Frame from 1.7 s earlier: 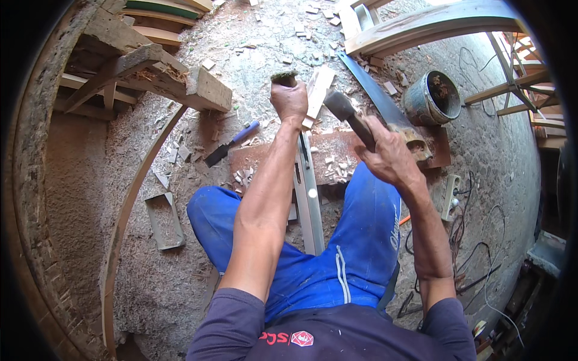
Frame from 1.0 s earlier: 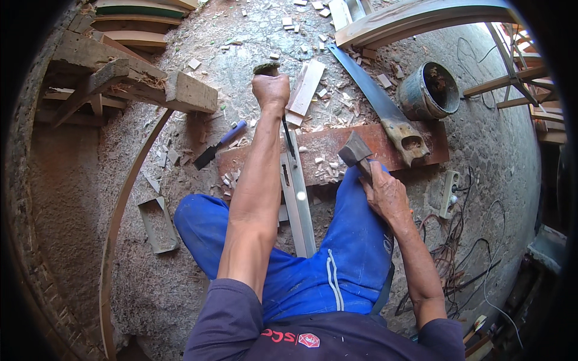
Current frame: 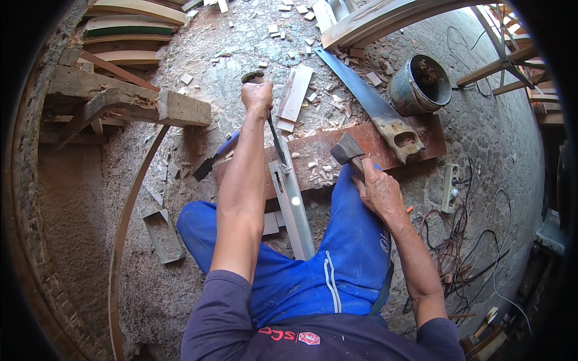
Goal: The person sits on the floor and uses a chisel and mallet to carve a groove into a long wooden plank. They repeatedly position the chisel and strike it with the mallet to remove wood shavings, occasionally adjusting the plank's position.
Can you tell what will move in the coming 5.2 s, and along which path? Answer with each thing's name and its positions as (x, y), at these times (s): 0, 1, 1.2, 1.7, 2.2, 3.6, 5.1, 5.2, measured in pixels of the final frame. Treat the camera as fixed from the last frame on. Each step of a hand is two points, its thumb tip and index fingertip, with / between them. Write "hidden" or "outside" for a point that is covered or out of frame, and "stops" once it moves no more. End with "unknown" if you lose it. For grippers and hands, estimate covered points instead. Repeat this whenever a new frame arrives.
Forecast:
chisel with worn wooden handle: (269, 122) (236, 116) (263, 145) (262, 123) (267, 126) (268, 129) (223, 145) (228, 151)
left hand: (265, 83)/(263, 92) (267, 111)/(262, 119) (286, 128)/(276, 130) (282, 111)/(279, 119) (262, 89)/(261, 97) (269, 75)/(262, 85) (255, 137)/(251, 148) (259, 144)/(255, 155)

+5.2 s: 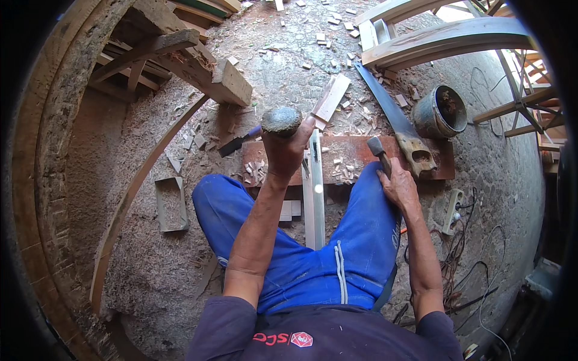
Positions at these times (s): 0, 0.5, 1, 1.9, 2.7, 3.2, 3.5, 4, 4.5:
chisel with worn wooden handle: (282, 121) (300, 130) (299, 133) (297, 140) (278, 151) (295, 159) (303, 163) (313, 168) (307, 158)
hatchet with wooden handle: (384, 161) (381, 155) (316, 146) (343, 160) (374, 198) (319, 211) (313, 212) (318, 131) (312, 107)
left hand: (310, 122)/(304, 131) (317, 132)/(313, 136) (323, 147)/(316, 133) (323, 138)/(319, 131) (306, 141)/(299, 144) (323, 186)/(317, 182) (322, 176)/(320, 173) (317, 118)/(308, 102) (310, 101)/(304, 96)
right hand: (380, 172)/(391, 167) (375, 173)/(384, 161) (347, 162)/(337, 139) (357, 190)/(355, 162) (354, 222)/(366, 196) (339, 217)/(335, 202) (342, 212)/(341, 199) (343, 145)/(337, 131) (332, 126)/(326, 112)

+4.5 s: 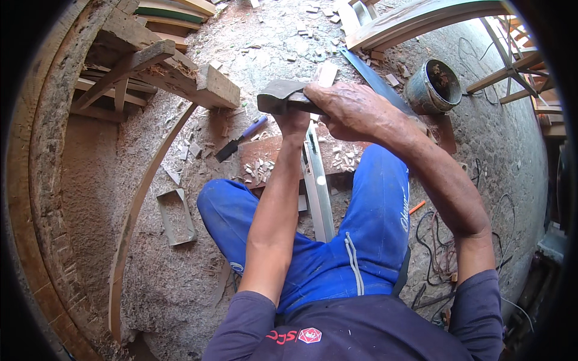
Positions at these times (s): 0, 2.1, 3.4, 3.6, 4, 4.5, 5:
chisel with worn wooden handle: (304, 152) (257, 190) (237, 164) stops
hatchet with wooden handle: (301, 99) (372, 163) (366, 166) (366, 168) (363, 165) (361, 161) (361, 159)
pale wooden block with tenons: (326, 76) (326, 76) (326, 76) (328, 87) (328, 75) (328, 68) (305, 149)
left hand: (299, 93)/(292, 89) (290, 198)/(290, 195) (303, 114)/(295, 113) (304, 121)/(295, 120) (301, 104)/(301, 104) (286, 120)/(283, 101) (223, 136)/(223, 129)
right hand: (324, 116)/(317, 102) (373, 179)/(380, 168) (368, 180)/(376, 168) (364, 185)/(373, 172) (364, 182)/(373, 170) (364, 177)/(373, 166) (363, 175)/(371, 163)

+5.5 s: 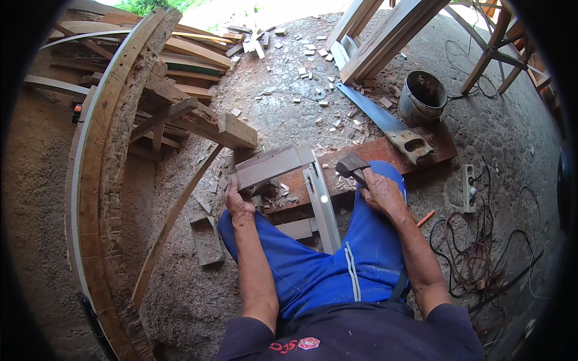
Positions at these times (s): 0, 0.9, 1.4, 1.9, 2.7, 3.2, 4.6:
hatchet with wooden handle: (359, 175) (357, 175) (359, 173) (358, 175) (359, 174) (356, 175) (310, 147)
pale wooden block with tenons: (268, 167) (289, 152) stops
pale wooden block with tenons: (295, 229) (302, 220) (263, 181) (295, 191) (292, 186) (284, 172) hidden
left hand: (232, 177)/(234, 174) (303, 230)/(299, 214) (235, 178)/(246, 155) (282, 174)/(301, 172) (254, 176)/(286, 168) (292, 169)/(274, 157) (326, 160)/(315, 142)
right hand: (364, 190)/(370, 178) (363, 188)/(371, 177) (363, 189)/(370, 178) (362, 189)/(370, 178) (362, 189)/(369, 177) (361, 189)/(368, 178) (333, 156)/(323, 145)

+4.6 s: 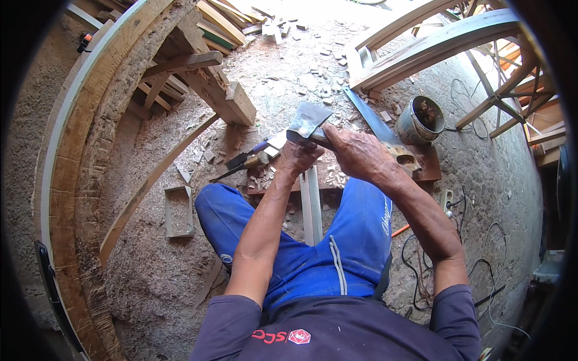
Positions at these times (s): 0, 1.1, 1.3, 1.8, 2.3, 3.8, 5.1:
hatchet with wooden handle: (320, 134) (314, 137) (307, 107) (309, 110) (332, 123) (364, 147) (364, 147)
long curved mortised plank: (311, 200) (311, 200) (311, 200) (311, 200) (311, 200) (306, 179) (311, 231)
pale wooden block with tenons: hidden hidden (303, 142) (303, 140) (302, 145) (325, 198) (303, 144)
left hand: (321, 154)/(315, 134) (318, 153)/(316, 143) (316, 150)/(305, 129) (324, 152)/(310, 130) (322, 169)/(294, 152) (324, 217)/(298, 199) (318, 234)/(300, 237)
right hand: (339, 149)/(332, 135) (337, 149)/(329, 137) (329, 129)/(319, 105) (333, 136)/(332, 119) (346, 143)/(347, 130) (336, 175)/(329, 161) (327, 162)/(321, 147)

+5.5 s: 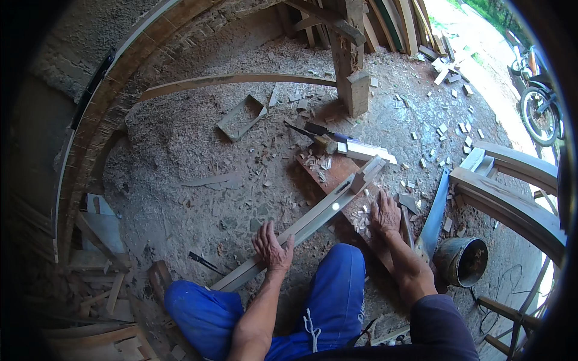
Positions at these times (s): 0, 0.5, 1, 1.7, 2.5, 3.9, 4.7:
long curved mortised plank: (298, 231) (294, 232) (263, 211) (169, 245) (296, 204) (290, 228) (334, 199)
pale wooden block with tenons: (368, 174) (359, 177) (383, 188) hidden hidden hidden hidden
left hand: (291, 239)/(265, 225) (223, 279)/(226, 288) (188, 260)/(193, 254) (50, 280)/(47, 253) (234, 273)/(217, 247) (321, 224)/(308, 207) (328, 222)/(325, 196)
right hand: (374, 205)/(383, 190) (373, 206)/(382, 191) (371, 207)/(380, 198) (373, 205)/(382, 192) (373, 204)/(382, 190) (374, 205)/(382, 190) (369, 217)/(378, 202)

